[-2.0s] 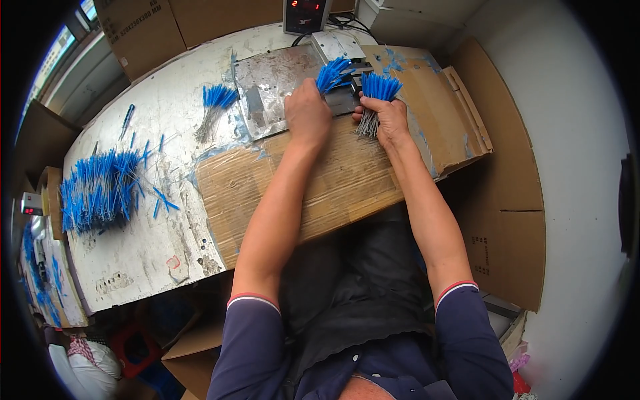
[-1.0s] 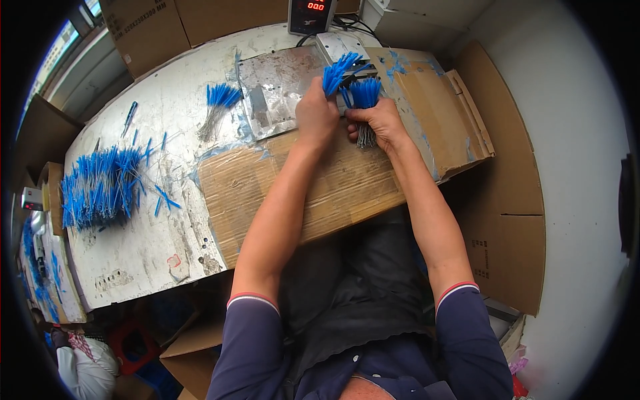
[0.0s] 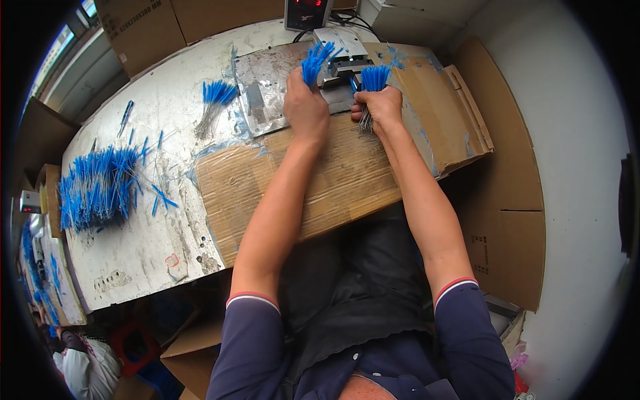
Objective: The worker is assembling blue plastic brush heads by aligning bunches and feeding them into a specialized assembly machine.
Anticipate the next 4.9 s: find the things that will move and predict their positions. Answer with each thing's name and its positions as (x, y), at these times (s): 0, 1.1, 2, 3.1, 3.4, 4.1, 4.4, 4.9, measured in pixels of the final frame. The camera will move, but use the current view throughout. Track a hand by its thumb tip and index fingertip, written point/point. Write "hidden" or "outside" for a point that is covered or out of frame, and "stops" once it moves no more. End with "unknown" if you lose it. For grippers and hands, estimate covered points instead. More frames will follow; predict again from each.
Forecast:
bunch of blue wire-stem brushes: (314, 68) (334, 79) (330, 77) (324, 71) (328, 71) (301, 66) (296, 67) (294, 67)
bunch of blue wire-stem brushes: (372, 93) (378, 102) (376, 97) (364, 103) (368, 104) (374, 96) (375, 97) (382, 101)
left hand: (311, 83)/(306, 71) (320, 93)/(320, 89) (319, 91)/(316, 85) (328, 81)/(325, 78) (331, 78)/(326, 75) (309, 75)/(306, 75) (305, 74)/(303, 75) (303, 74)/(301, 74)
right hand: (357, 95)/(359, 98) (362, 99)/(365, 99) (363, 94)/(362, 91) (346, 105)/(350, 101) (348, 103)/(352, 101) (357, 93)/(360, 96) (358, 93)/(361, 95) (367, 94)/(367, 95)

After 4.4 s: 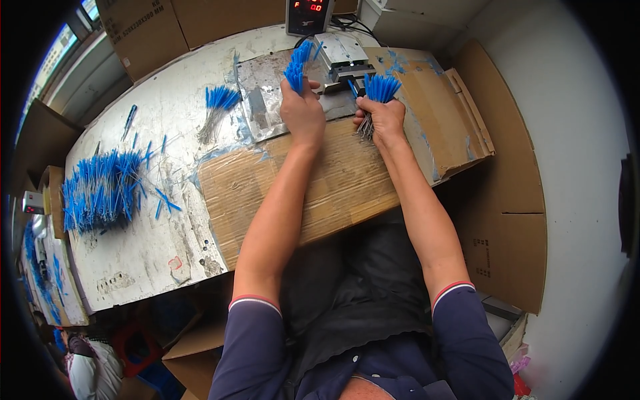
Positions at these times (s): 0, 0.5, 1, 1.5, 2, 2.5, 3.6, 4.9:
bunch of blue wire-stem brushes: (297, 73) (295, 73) (285, 78) (274, 109) (290, 97) (252, 115) (177, 328) (283, 78)
bunch of blue wire-stem brushes: (376, 102) (383, 106) (374, 108) (371, 106) (360, 108) (372, 110) (378, 100) (385, 104)
left hand: (306, 79)/(304, 81) (304, 80)/(303, 79) (300, 80)/(300, 78) (299, 108)/(298, 104) (313, 93)/(312, 104) (275, 107)/(274, 114) (175, 318)/(181, 316) (297, 74)/(303, 83)
right hand: (359, 98)/(362, 100) (368, 99)/(367, 100) (360, 101)/(363, 102) (355, 101)/(358, 101) (341, 110)/(343, 108) (355, 106)/(354, 107) (361, 99)/(361, 97) (365, 107)/(374, 107)

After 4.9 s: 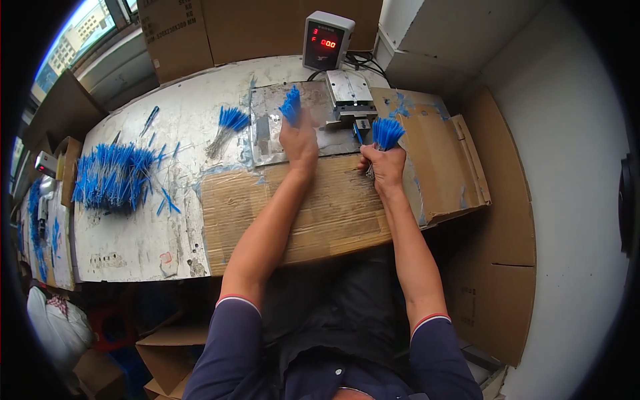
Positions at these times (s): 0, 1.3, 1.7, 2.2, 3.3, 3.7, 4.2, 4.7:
bunch of blue wire-stem brushes: (291, 109) (344, 125) (337, 119) (322, 110) (326, 115) (326, 121) (331, 127) (315, 123)
left hand: (304, 107)/(309, 116) (328, 132)/(329, 128) (327, 129)/(325, 124) (317, 118)/(316, 114) (328, 126)/(324, 123) (337, 133)/(335, 135) (339, 139)/(335, 140) (329, 138)/(328, 135)
right hand: (363, 146)/(371, 147) (370, 142)/(372, 142) (364, 146)/(366, 146) (358, 139)/(360, 140) (370, 136)/(371, 138) (371, 133)/(368, 131) (367, 137)/(364, 140) (366, 134)/(363, 136)

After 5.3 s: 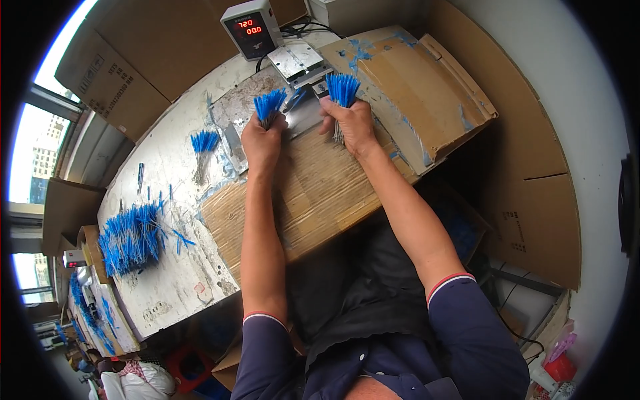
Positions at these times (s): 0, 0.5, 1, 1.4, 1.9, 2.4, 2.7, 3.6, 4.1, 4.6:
bunch of blue wire-stem brushes: (267, 110) (274, 102) (277, 99) (278, 98) (269, 109) (285, 110) (297, 113) (275, 111) (281, 109) (288, 105)
bunch of blue wire-stem brushes: (342, 103) (342, 102) (342, 102) (341, 103) (355, 102) (354, 101) (357, 101) (354, 102) (351, 102) hidden
left hand: (281, 118)/(278, 117) (286, 110)/(280, 107) (288, 109)/(283, 104) (287, 108)/(282, 105) (284, 114)/(281, 110) (297, 118)/(295, 112) (306, 117)/(306, 118) (285, 115)/(276, 117) (289, 113)/(279, 117) (293, 111)/(284, 112)
right hand: (325, 100)/(324, 102) (323, 102)/(324, 102) (324, 102)/(324, 103) (323, 102)/(324, 103) (337, 95)/(334, 94) (338, 95)/(336, 96) (344, 94)/(340, 96) (338, 98)/(333, 93) (336, 99)/(331, 94) unknown

